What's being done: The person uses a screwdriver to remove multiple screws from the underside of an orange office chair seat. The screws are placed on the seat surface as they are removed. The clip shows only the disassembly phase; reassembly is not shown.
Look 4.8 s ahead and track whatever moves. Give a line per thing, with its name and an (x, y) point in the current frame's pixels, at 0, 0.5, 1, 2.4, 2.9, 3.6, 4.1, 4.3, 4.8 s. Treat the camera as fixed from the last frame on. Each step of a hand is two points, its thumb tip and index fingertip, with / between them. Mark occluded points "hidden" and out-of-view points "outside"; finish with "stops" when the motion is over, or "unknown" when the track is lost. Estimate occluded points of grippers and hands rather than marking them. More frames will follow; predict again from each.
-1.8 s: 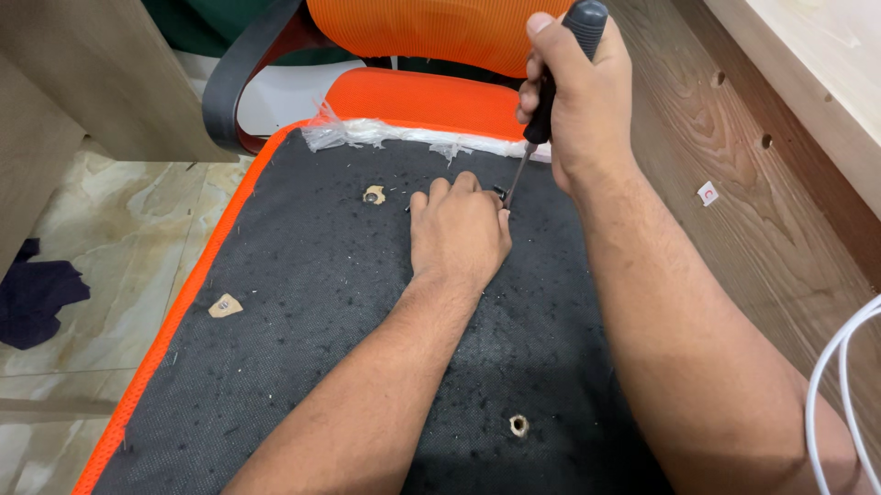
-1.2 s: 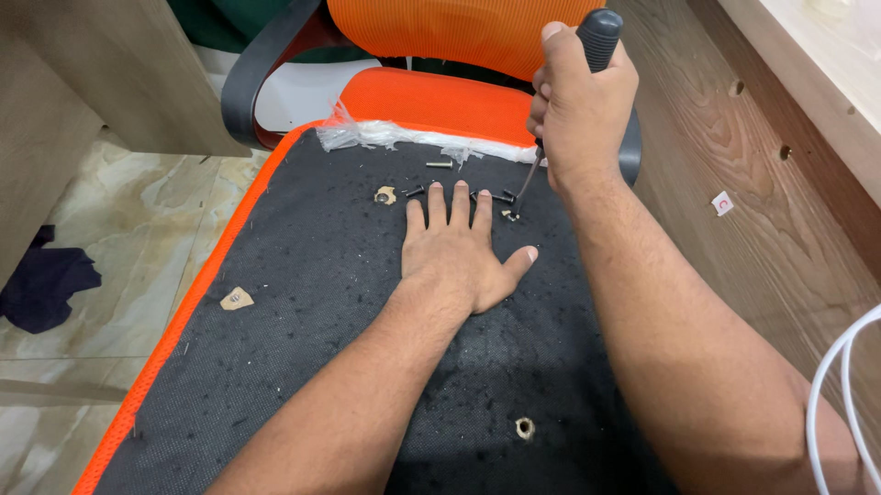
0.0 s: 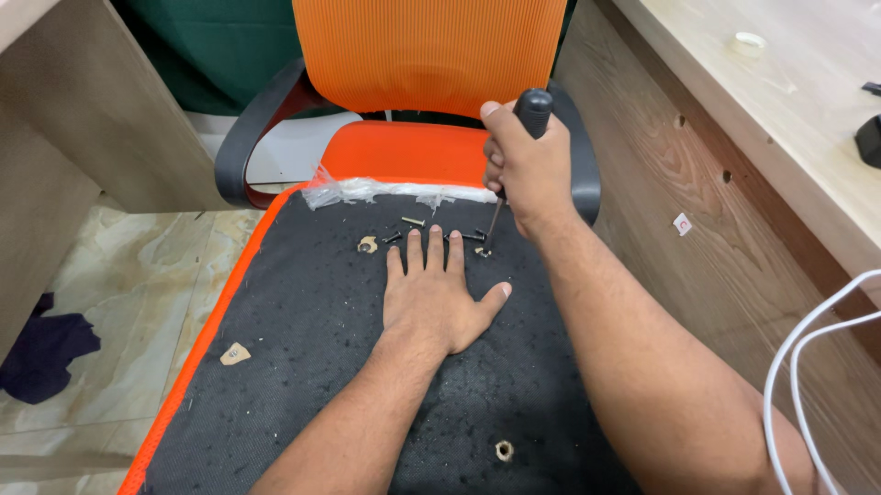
black-handled screwdriver: (511, 175) (508, 166) (521, 170) (577, 191) (578, 180) (551, 183) (546, 185) (541, 185) (531, 184)
left hand: (503, 288)/(451, 234) (490, 284)/(448, 234) (490, 281)/(450, 230) (487, 283)/(476, 249) (488, 282)/(472, 247) (484, 285)/(475, 252) (483, 278)/(470, 252) (484, 274)/(474, 252) (488, 263)/(471, 259)
right hand: (491, 109)/(502, 128) (495, 110)/(505, 125) (504, 116)/(522, 135) (515, 212)/(513, 215) (519, 212)/(521, 209) (508, 214)/(513, 215) (499, 217)/(510, 215) (492, 221)/(506, 219) (498, 202)/(517, 181)

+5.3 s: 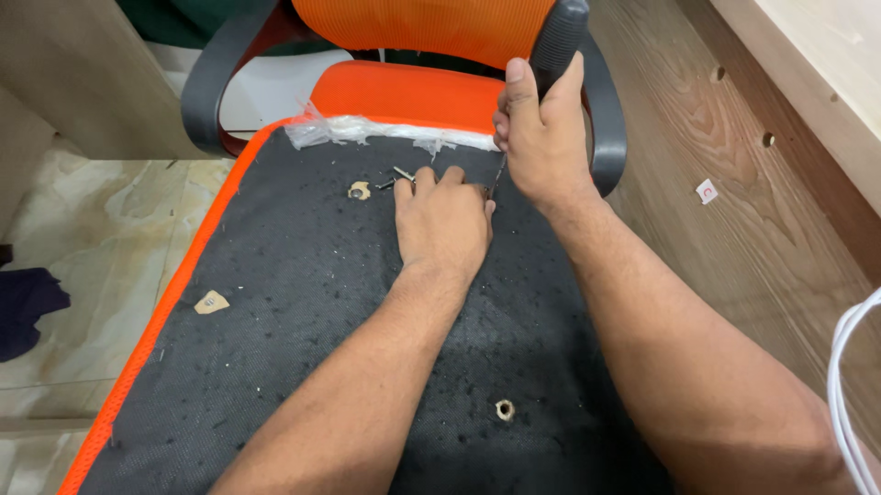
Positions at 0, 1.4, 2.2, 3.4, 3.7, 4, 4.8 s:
black-handled screwdriver: (534, 91) (532, 98) (536, 90) (524, 97) (525, 100) (531, 101) (513, 92)
right hand: (513, 63)/(526, 67) (510, 125)/(495, 104) (517, 116)/(525, 98) (521, 128)/(517, 103) (500, 137)/(513, 100) (494, 153)/(506, 139) (495, 165)/(498, 156)

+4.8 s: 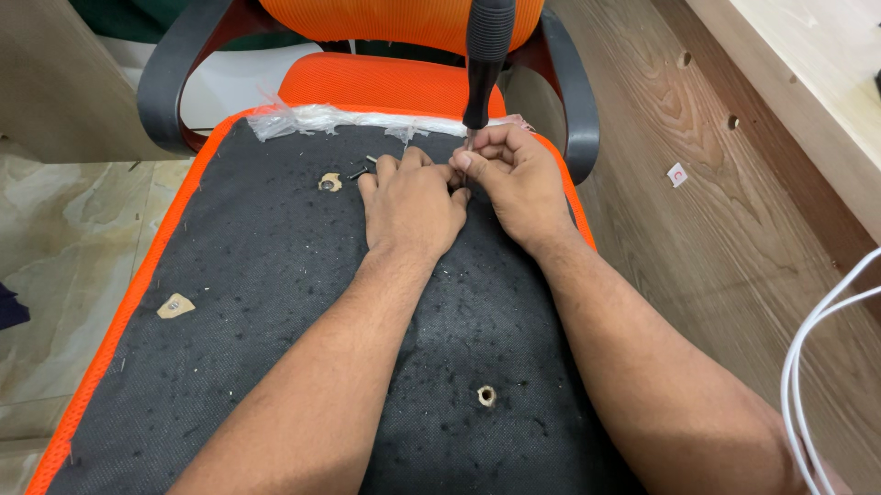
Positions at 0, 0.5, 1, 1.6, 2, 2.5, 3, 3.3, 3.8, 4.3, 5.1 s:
black-handled screwdriver: (480, 83) (497, 88) (491, 80) (518, 79) (534, 81) (533, 85) (535, 85) (538, 87) stops
left hand: (463, 200)/(452, 186) (465, 194)/(451, 181) (467, 198)/(454, 179) (464, 191)/(443, 178) (466, 190)/(466, 179) (470, 189)/(454, 183) (464, 197)/(446, 181) (472, 189)/(471, 178) (476, 187)/(462, 176) (476, 188)/(468, 175) (477, 186)/(472, 174)
right hand: (466, 155)/(469, 146) (465, 155)/(465, 146) (476, 152)/(466, 142) (491, 145)/(485, 136) (501, 143)/(498, 133) (499, 146)/(496, 138) (499, 150)/(499, 139) (502, 148)/(503, 137) stops

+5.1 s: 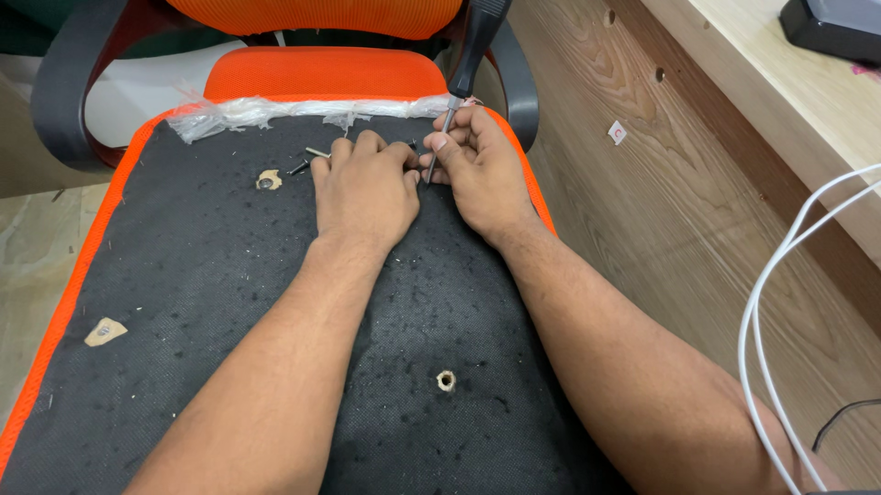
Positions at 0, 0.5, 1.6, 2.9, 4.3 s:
black-handled screwdriver: (465, 70) (464, 71) (472, 73) (425, 64) (419, 66)
right hand: (437, 136)/(437, 125) (437, 138)/(437, 127) (437, 133)/(441, 124) (413, 135)/(413, 125) (415, 136)/(402, 131)

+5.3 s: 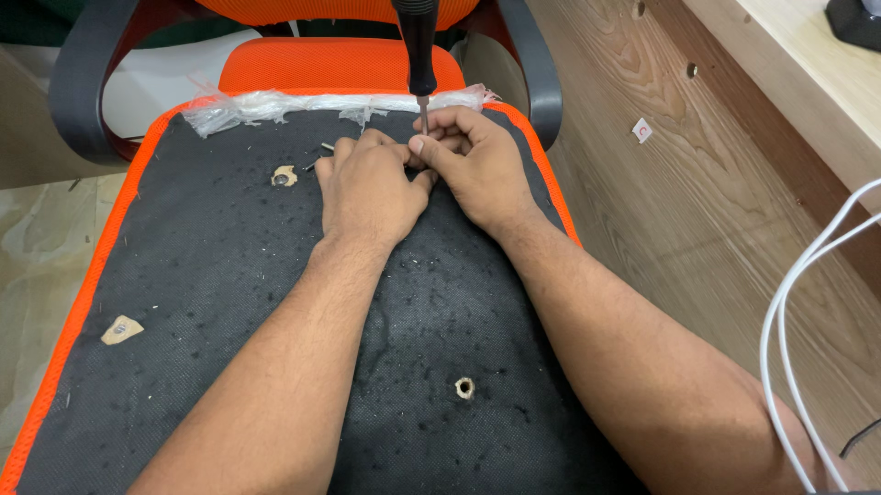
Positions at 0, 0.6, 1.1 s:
black-handled screwdriver: (420, 60) (485, 52) (492, 51)
right hand: (419, 142)/(418, 128) (450, 125)/(446, 110) (459, 125)/(454, 109)

